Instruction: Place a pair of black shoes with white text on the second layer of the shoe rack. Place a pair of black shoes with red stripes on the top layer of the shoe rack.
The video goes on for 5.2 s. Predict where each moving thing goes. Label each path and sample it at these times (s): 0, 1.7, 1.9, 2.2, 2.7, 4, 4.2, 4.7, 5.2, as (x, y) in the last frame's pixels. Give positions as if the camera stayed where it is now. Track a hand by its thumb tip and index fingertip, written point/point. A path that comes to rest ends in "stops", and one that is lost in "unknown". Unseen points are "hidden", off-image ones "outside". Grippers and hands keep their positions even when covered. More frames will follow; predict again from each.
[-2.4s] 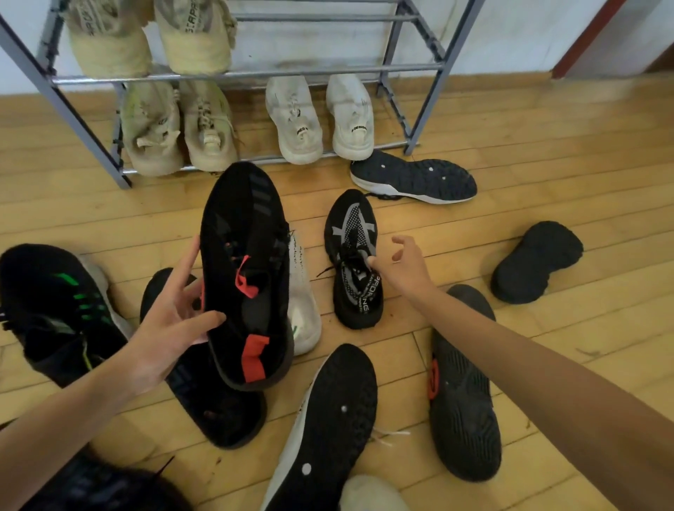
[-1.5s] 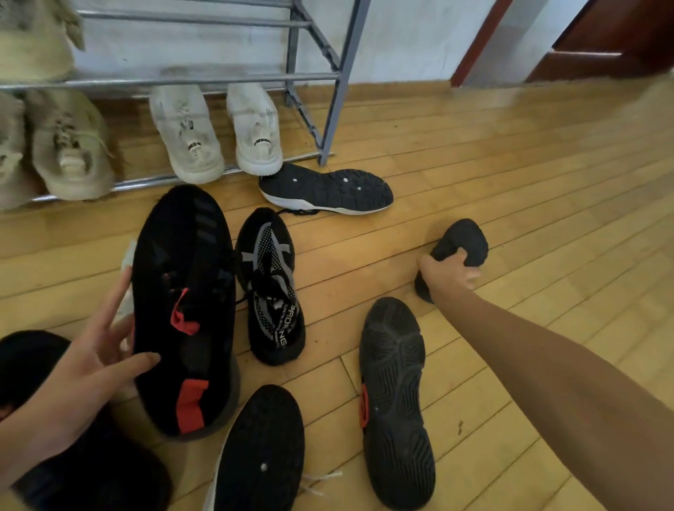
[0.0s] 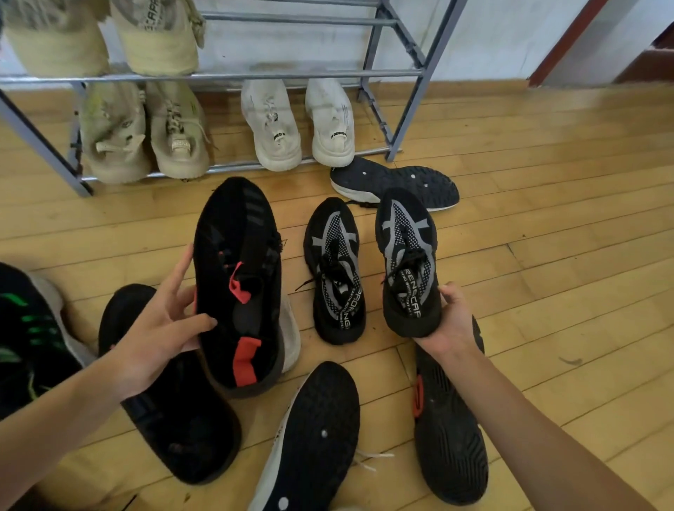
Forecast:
black shoe with white text: (335, 270) (335, 270) (336, 266) (343, 264) (351, 183) outside stops
black shoe with white text: (408, 261) hidden (390, 256) (392, 257) (451, 177) (341, 6) stops
black shoe with red stripe: (239, 284) (109, 237) stops
black shoe with red stripe: (449, 416) (449, 416) (449, 416) (449, 416) (449, 416) (449, 416) (449, 416) (506, 329) (356, 216)

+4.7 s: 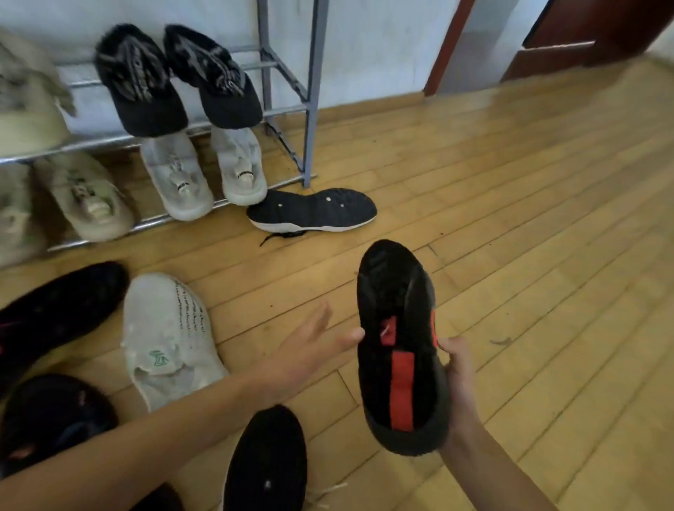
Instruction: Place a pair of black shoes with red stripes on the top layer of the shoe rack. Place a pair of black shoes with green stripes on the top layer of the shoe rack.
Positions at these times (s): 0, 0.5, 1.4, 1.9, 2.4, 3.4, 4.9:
black shoe with red stripe: (58, 311) (58, 311) (35, 319) outside outside outside outside
black shoe with red stripe: (400, 346) (249, 269) (166, 327) (121, 236) (86, 168) outside outside
left hand: (362, 332)/(337, 293) (238, 291)/(231, 242) (31, 410)/outside outside outside outside (155, 339)/(180, 329)
right hand: (429, 344)/(371, 335) (264, 312)/(260, 281) (177, 374)/(186, 331) (141, 307)/(150, 250) (122, 247)/(120, 186) outside (289, 244)/(299, 195)

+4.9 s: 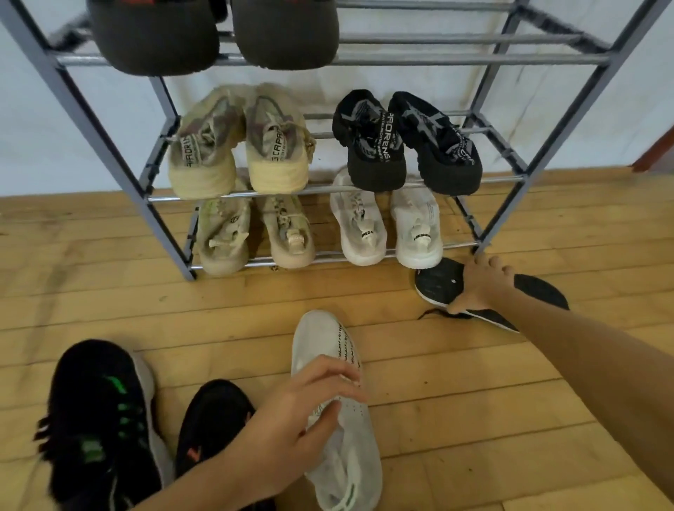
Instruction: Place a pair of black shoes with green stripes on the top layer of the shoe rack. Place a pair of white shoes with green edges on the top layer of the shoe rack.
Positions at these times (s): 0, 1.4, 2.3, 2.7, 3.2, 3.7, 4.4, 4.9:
black shoe with green stripes: (491, 293) (240, 387) outside (55, 399) (320, 224) (428, 9) (440, 26) (440, 26)
black shoe with green stripes: (103, 427) (103, 427) (96, 459) (148, 350) (490, 187) outside (539, 12) (539, 12)
left hand: (342, 400)/(374, 403) (226, 431)/(226, 396) outside (35, 441)/(58, 380) (326, 346)/(297, 211) outside (373, 59)/outside outside/(166, 480)
right hand: (451, 313)/(471, 261) (245, 433)/(227, 356) (121, 460)/(105, 395) (180, 374)/(156, 294) (495, 331)/(523, 156) outside (521, 100)/(526, 55) (299, 443)/(350, 376)

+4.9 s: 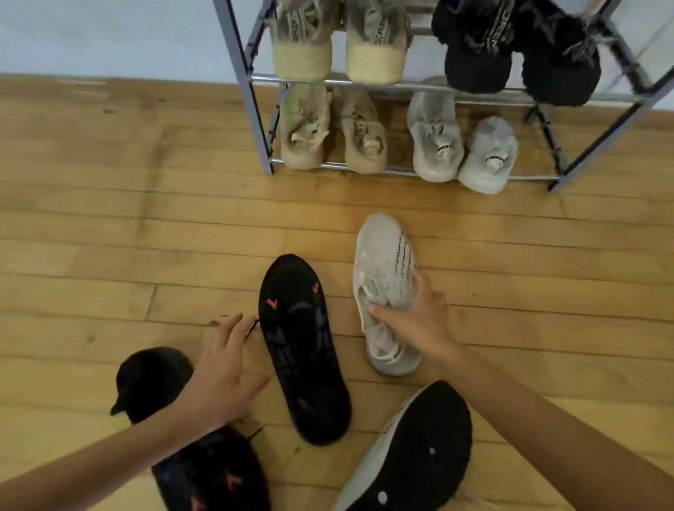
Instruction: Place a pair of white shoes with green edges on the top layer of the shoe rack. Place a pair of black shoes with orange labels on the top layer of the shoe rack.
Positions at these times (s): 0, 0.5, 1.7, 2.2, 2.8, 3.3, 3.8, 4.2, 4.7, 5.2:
white shoe with green edge: (385, 293) (387, 290) (516, 280) (462, 343) (513, 225) hidden hidden hidden hidden hidden
white shoe with green edge: (411, 453) (411, 453) (411, 453) (403, 317) (451, 212) hidden hidden hidden hidden hidden
left hand: (279, 368)/(255, 309) (231, 450)/(242, 394) (447, 317)/(464, 297) (386, 330)/(373, 280) (411, 253)/(389, 176) unknown
right hand: (362, 304)/(408, 268) (385, 312)/(416, 280) (514, 301)/(499, 287) (460, 363)/(463, 345) (499, 261)/(505, 232) outside unknown

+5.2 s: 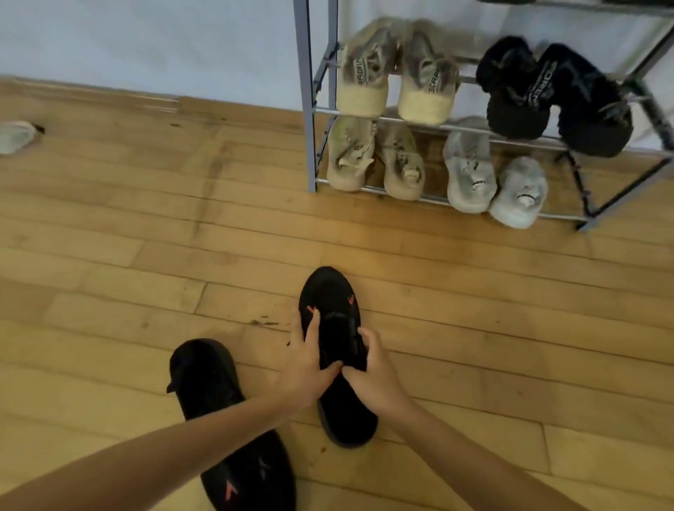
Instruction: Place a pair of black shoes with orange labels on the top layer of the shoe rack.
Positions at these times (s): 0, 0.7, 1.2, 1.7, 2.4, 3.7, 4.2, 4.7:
black shoe with orange labels: (337, 353) (316, 306) (214, 317) (208, 316) (294, 386) (340, 315) (361, 258) hidden
black shoe with orange labels: (230, 427) (230, 427) (230, 470) (284, 424) (366, 404) (400, 327) (436, 280) hidden
left hand: (342, 359)/(316, 304) (312, 311)/(312, 291) (212, 331)/(220, 305) (198, 333)/(215, 305) (310, 403)/(321, 351) (357, 320)/(324, 294) (348, 259)/(345, 237) outside
right hand: (342, 364)/(352, 327) (326, 333)/(336, 296) (243, 461)/(266, 422) (328, 389)/(313, 381) (372, 355)/(359, 345) (390, 340)/(411, 339) (422, 309)/(426, 288) outside

